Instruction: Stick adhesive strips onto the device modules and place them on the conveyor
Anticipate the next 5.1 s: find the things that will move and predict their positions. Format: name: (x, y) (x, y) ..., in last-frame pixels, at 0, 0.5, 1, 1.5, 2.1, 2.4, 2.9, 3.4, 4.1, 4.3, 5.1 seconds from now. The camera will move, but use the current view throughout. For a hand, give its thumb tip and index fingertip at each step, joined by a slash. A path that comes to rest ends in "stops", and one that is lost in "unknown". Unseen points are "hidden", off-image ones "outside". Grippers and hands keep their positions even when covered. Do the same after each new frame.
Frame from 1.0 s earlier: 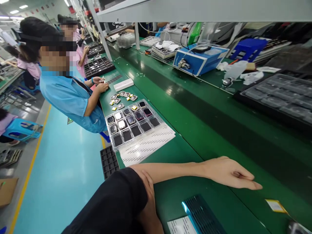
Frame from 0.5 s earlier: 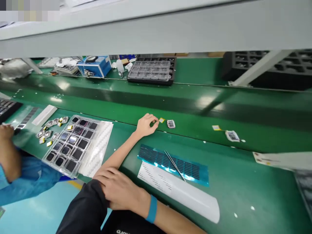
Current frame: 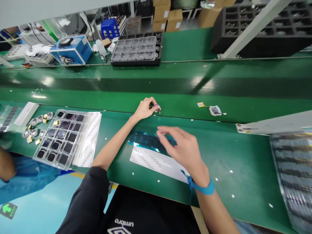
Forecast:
purple device module with yellow battery: (156, 107) (153, 131) (151, 136) (155, 158) (159, 158) (157, 141) (155, 140) (152, 142) stops
metal tweezers: (160, 139) (164, 140) (165, 145) (198, 146) (207, 141) (178, 147) (167, 146) (170, 144) (170, 151) (170, 152) (163, 154)
left hand: (158, 107)/(155, 105) (158, 131)/(153, 127) (156, 132)/(149, 133) (162, 167)/(164, 172) (165, 154)/(164, 156) (166, 138)/(161, 138) (159, 141)/(159, 138) (156, 141)/(158, 142) (155, 143)/(155, 137) (155, 144)/(153, 139) (156, 142)/(154, 142)
right hand: (158, 135)/(156, 130) (162, 134)/(161, 133) (167, 144)/(168, 147) (196, 140)/(202, 143) (200, 139)/(192, 139) (165, 143)/(165, 143) (160, 143)/(157, 140) (161, 139)/(160, 140) (168, 142)/(159, 139) (169, 142)/(159, 139) (162, 145)/(157, 138)

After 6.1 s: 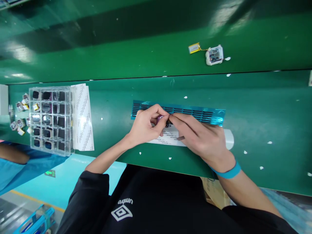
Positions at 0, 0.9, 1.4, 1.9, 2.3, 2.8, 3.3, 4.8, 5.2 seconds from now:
purple device module with yellow battery: (162, 120) (170, 142) (165, 139) (167, 139) (167, 140) (184, 151) (181, 152) (188, 141) (203, 124)
metal tweezers: (182, 138) (219, 152) (219, 144) (212, 134) (221, 135) (240, 147) (236, 151) (292, 141) (252, 118)
left hand: (169, 118)/(165, 121) (176, 144)/(181, 137) (165, 139)/(170, 138) (167, 139)/(171, 138) (168, 140)/(173, 140) (186, 160)/(198, 147) (184, 161)/(195, 146) (186, 145)/(198, 137) (207, 123)/(205, 122)
right hand: (183, 122)/(169, 118) (199, 139)/(184, 143) (207, 138)/(201, 139) (200, 128)/(191, 131) (214, 130)/(200, 134) (225, 141)/(207, 143) (217, 140)/(203, 145) (257, 132)/(238, 132) (239, 116)/(229, 113)

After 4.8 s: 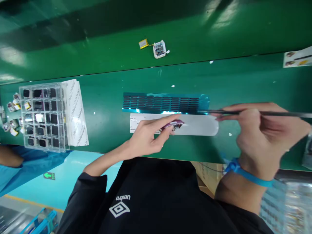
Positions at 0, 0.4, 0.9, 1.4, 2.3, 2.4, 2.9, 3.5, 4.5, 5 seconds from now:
purple device module with yellow battery: (174, 125) (196, 103) (192, 101) (134, 76) (123, 79) (124, 79) (127, 79) (130, 78) (76, 47) (76, 47)
white device module with yellow battery: (159, 49) (159, 49) (159, 49) (159, 49) (159, 49) (159, 49) (159, 49) (159, 49) (133, 59) (157, 102)
metal tweezers: (258, 113) (230, 99) (284, 83) (200, 104) (165, 111) (166, 111) (166, 109) (171, 106) (217, 104) (179, 108)
small black adhesive strip: hidden hidden (226, 65) (166, 75) (141, 95) (141, 95) hidden hidden hidden hidden
left hand: (172, 128)/(182, 120) (191, 108)/(190, 108) (188, 107)/(188, 106) (139, 82)/(141, 86) (145, 87)/(137, 94) (146, 87)/(138, 94) (144, 87)/(141, 81) (145, 86)/(140, 79) (142, 59)/(132, 58) (161, 101)/(159, 95)
right hand: (231, 109)/(217, 112) (219, 99)/(210, 97) (246, 81)/(243, 77) (182, 100)/(180, 91) (161, 108)/(148, 100) (161, 108)/(147, 99) (161, 108)/(149, 96) (164, 104)/(155, 94) (206, 92)/(191, 79) (167, 100)/(165, 98)

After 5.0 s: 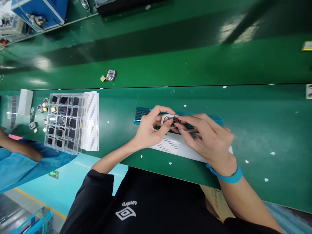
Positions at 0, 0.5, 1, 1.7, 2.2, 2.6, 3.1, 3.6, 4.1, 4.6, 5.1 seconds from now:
white device module with yellow battery: (169, 120) (167, 122) (169, 125) (165, 125) (166, 126) (170, 132) (165, 147) (164, 147) (171, 147) (175, 149) (175, 147)
metal tweezers: (191, 131) (183, 133) (198, 130) (184, 135) (183, 138) (198, 127) (217, 155) (209, 153) (225, 153) (224, 149) (221, 148)
left hand: (174, 121)/(173, 115) (171, 121)/(176, 117) (178, 126)/(177, 124) (171, 124)/(166, 121) (170, 126)/(166, 127) (176, 135)/(174, 130) (169, 148)/(172, 147) (170, 148)/(172, 146) (174, 148)/(181, 143) (183, 158)/(187, 142) (180, 155)/(184, 140)
right hand: (180, 121)/(178, 119) (183, 123)/(173, 124) (182, 121)/(179, 123) (192, 125)/(175, 121) (183, 127)/(170, 119) (180, 124)/(183, 133) (206, 145)/(194, 148) (194, 144)/(188, 147) (206, 143)/(197, 145) (203, 140)/(191, 143) (197, 139)/(188, 140)

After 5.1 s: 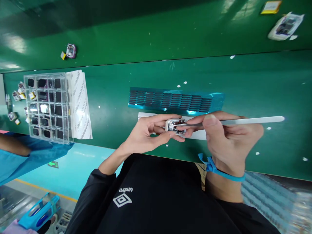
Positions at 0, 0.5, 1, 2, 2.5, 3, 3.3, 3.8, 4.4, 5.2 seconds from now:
white device module with yellow battery: (175, 126) (176, 123) (205, 130) hidden (152, 85) (139, 84) (138, 85) (133, 82) (132, 67) (82, 41)
white device module with yellow battery: (286, 27) (286, 27) (286, 27) (286, 27) (286, 27) (286, 27) (286, 27) (286, 27) (286, 27) (221, 34)
metal tweezers: (230, 122) (230, 125) (290, 116) (225, 122) (196, 124) (182, 125) (181, 126) (176, 122) (191, 119) (237, 33)
small black adhesive strip: hidden hidden hidden hidden (165, 92) (155, 99) (155, 101) hidden hidden hidden
left hand: (179, 135)/(184, 119) (180, 130)/(183, 117) (193, 131)/(199, 130) (183, 89)/(191, 86) (157, 87)/(155, 89) (158, 91)/(148, 98) (160, 93)/(150, 100) (158, 88)/(150, 93) (139, 70)/(132, 67) (130, 77)/(134, 80)
right hand: (201, 115)/(190, 117) (198, 117)/(187, 120) (246, 110)/(238, 106) unknown

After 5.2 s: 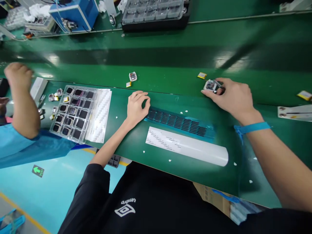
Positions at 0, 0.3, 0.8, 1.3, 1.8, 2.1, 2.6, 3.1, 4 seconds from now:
white device module with yellow battery: (212, 86) (206, 91) (175, 123) (171, 115) (170, 115) (169, 116) (173, 122) stops
metal tweezers: (222, 88) (218, 91) (192, 127) (183, 130) (180, 131) (177, 130) (197, 125) (205, 124) (178, 131)
left hand: (149, 100)/(151, 102) (156, 103)/(160, 103) (184, 123)/(182, 122) (178, 113)/(172, 113) (172, 115)/(173, 112) (171, 116)/(172, 113) (180, 125)/(180, 121) (182, 124)/(180, 120) (176, 123)/(172, 122)
right hand: (200, 87)/(211, 85) (193, 93)/(205, 93) (184, 126)/(181, 121) (179, 120)/(176, 111) (179, 121)/(176, 111) (183, 122)/(172, 117) (183, 119)/(182, 119) (195, 117)/(190, 109) (185, 127)/(174, 115)

